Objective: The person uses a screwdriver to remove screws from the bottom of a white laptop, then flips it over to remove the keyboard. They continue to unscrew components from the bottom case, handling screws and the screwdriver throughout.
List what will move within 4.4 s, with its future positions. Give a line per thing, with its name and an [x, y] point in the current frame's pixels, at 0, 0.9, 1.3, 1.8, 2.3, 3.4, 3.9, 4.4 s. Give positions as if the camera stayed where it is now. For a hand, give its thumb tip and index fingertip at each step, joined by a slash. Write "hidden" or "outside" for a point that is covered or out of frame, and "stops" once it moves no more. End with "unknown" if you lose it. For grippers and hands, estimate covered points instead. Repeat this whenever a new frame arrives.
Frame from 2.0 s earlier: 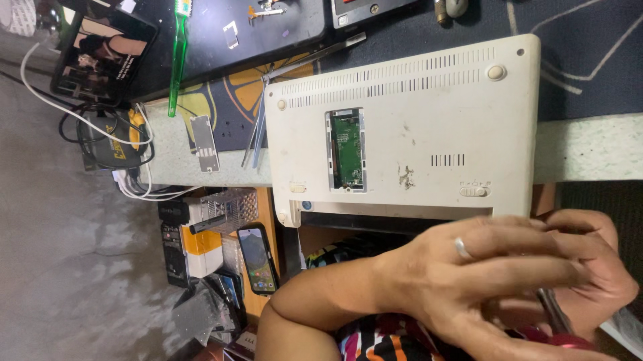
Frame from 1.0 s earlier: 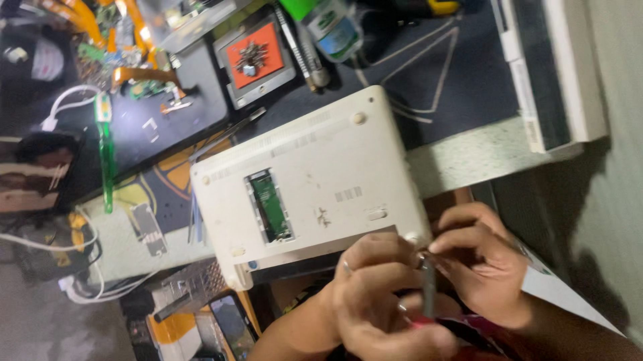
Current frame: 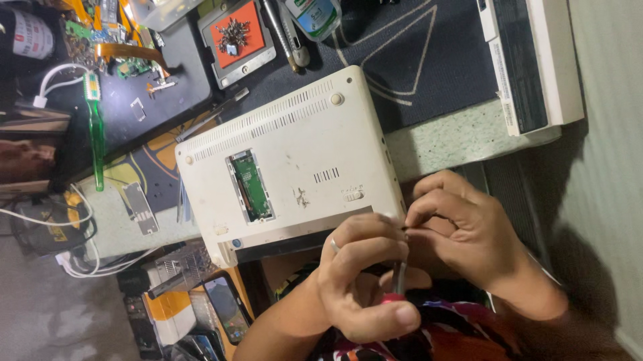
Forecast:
white laptop: [289, 170] [277, 165] [247, 126] [244, 111] [251, 103] [252, 110] [274, 121] [277, 123]
red-capped screwdriver: [399, 273] [312, 303] [238, 204] [250, 148] [267, 124] [268, 142] [112, 185] [218, 246]
left hand: [427, 274]/[406, 312] [364, 285]/[267, 344] [288, 185]/[109, 254] [302, 142]/[182, 181] [292, 128]/[202, 142] [299, 114]/[288, 106] [159, 198]/[36, 204] [236, 229]/[240, 233]
right hand: [410, 231]/[414, 216] [387, 235]/[379, 193] [361, 135]/[334, 94] [359, 106]/[362, 86] [358, 104]/[364, 94] [358, 110]/[366, 100] [367, 94]/[377, 90] [365, 94]/[374, 83]

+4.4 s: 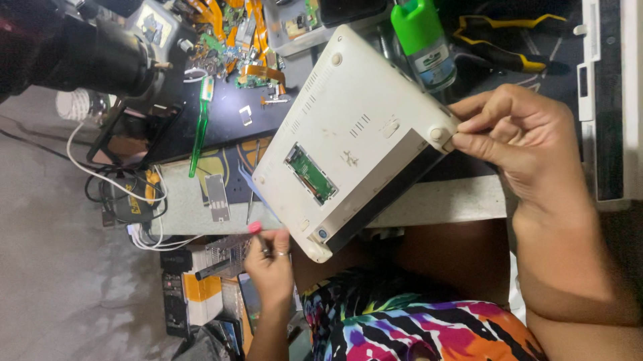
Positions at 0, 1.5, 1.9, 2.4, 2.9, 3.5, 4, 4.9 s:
white laptop: [347, 142] [407, 195] [384, 194] [376, 193] stops
red-capped screwdriver: [263, 244] [261, 235] [228, 240] [235, 212] [245, 204] [259, 203] [255, 205] [278, 213]
left hand: [283, 231]/[284, 235] [289, 239]/[276, 237] [258, 231]/[256, 233] [235, 212]/[254, 213] [239, 213]/[261, 199] [257, 212]/[274, 198] [249, 211]/[262, 197] [307, 220]/[264, 203]
right hand: [457, 137]/[471, 131] [503, 272]/[507, 221] [432, 243]/[440, 196] [338, 233]/[335, 196] [336, 243]/[334, 200] [336, 242]/[332, 193] [336, 238]/[335, 193] [335, 231]/[336, 216]

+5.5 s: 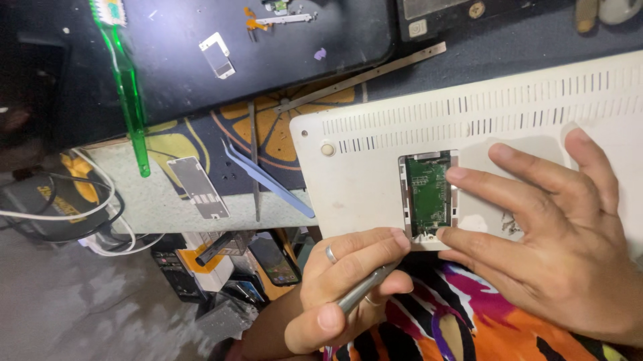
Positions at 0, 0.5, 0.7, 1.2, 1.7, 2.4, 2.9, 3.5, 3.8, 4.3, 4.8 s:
red-capped screwdriver: [367, 284] [374, 273] [380, 262] [393, 303] [385, 292] [374, 279] [458, 334] [393, 309] [394, 302] [288, 332] [135, 299]
left hand: [409, 277]/[341, 292] [416, 269]/[348, 283] [414, 259]/[351, 269] [427, 280]/[408, 251] [425, 292]/[403, 256] [428, 271]/[404, 235] [459, 281]/[484, 330] [418, 289]/[379, 327] [428, 266]/[371, 349] [325, 301]/outside [151, 283]/[44, 325]
right hand: [453, 266]/[446, 246] [454, 265]/[447, 248] [454, 263]/[447, 247] [457, 261]/[448, 245] [455, 260]/[451, 246] [469, 260]/[461, 241] [468, 260]/[455, 243] [464, 290]/[464, 265] [469, 291]/[466, 266] [475, 271]/[470, 249] [475, 228]/[485, 179]

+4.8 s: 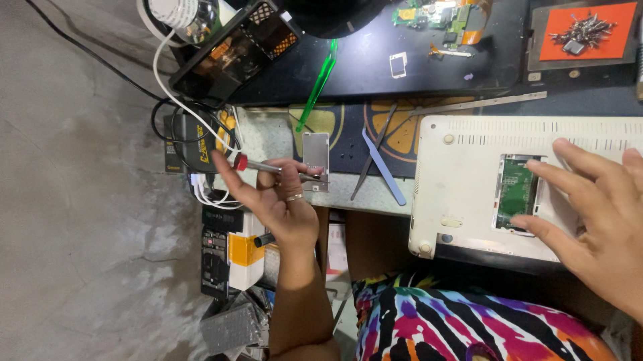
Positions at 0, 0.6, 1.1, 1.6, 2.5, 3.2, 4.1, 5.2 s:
red-capped screwdriver: [276, 169] [299, 156] [296, 164] [283, 185] [325, 197] [288, 232] [474, 153] [403, 173]
small vented cover panel: [315, 160] [315, 160] [315, 160] [315, 160] [322, 161] [327, 177] [524, 197] [593, 217]
left hand: [288, 166]/[221, 151] [313, 153]/[310, 150] [309, 167]/[304, 167] [298, 183]/[290, 181] [324, 212]/[316, 189] [300, 206]/[298, 198] [489, 178]/[501, 165] [426, 182]/[435, 175]
right hand: [529, 223]/[547, 170] [518, 194]/[540, 153] [515, 198]/[522, 154] [543, 188]/[538, 154] [538, 186]/[534, 147] [532, 197]/[536, 152] [551, 209]/[546, 184] [633, 192]/[605, 186]

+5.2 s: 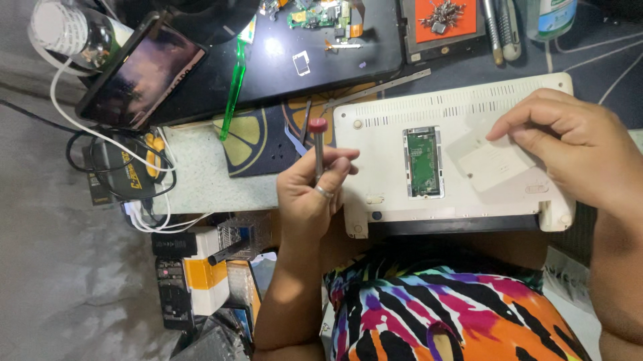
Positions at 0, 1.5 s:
red-capped screwdriver: [320, 155] [345, 219]
small vented cover panel: [494, 160] [449, 153]
left hand: [341, 160]/[349, 152] [356, 207]/[351, 194]
right hand: [518, 132]/[497, 132] [412, 211]/[402, 195]

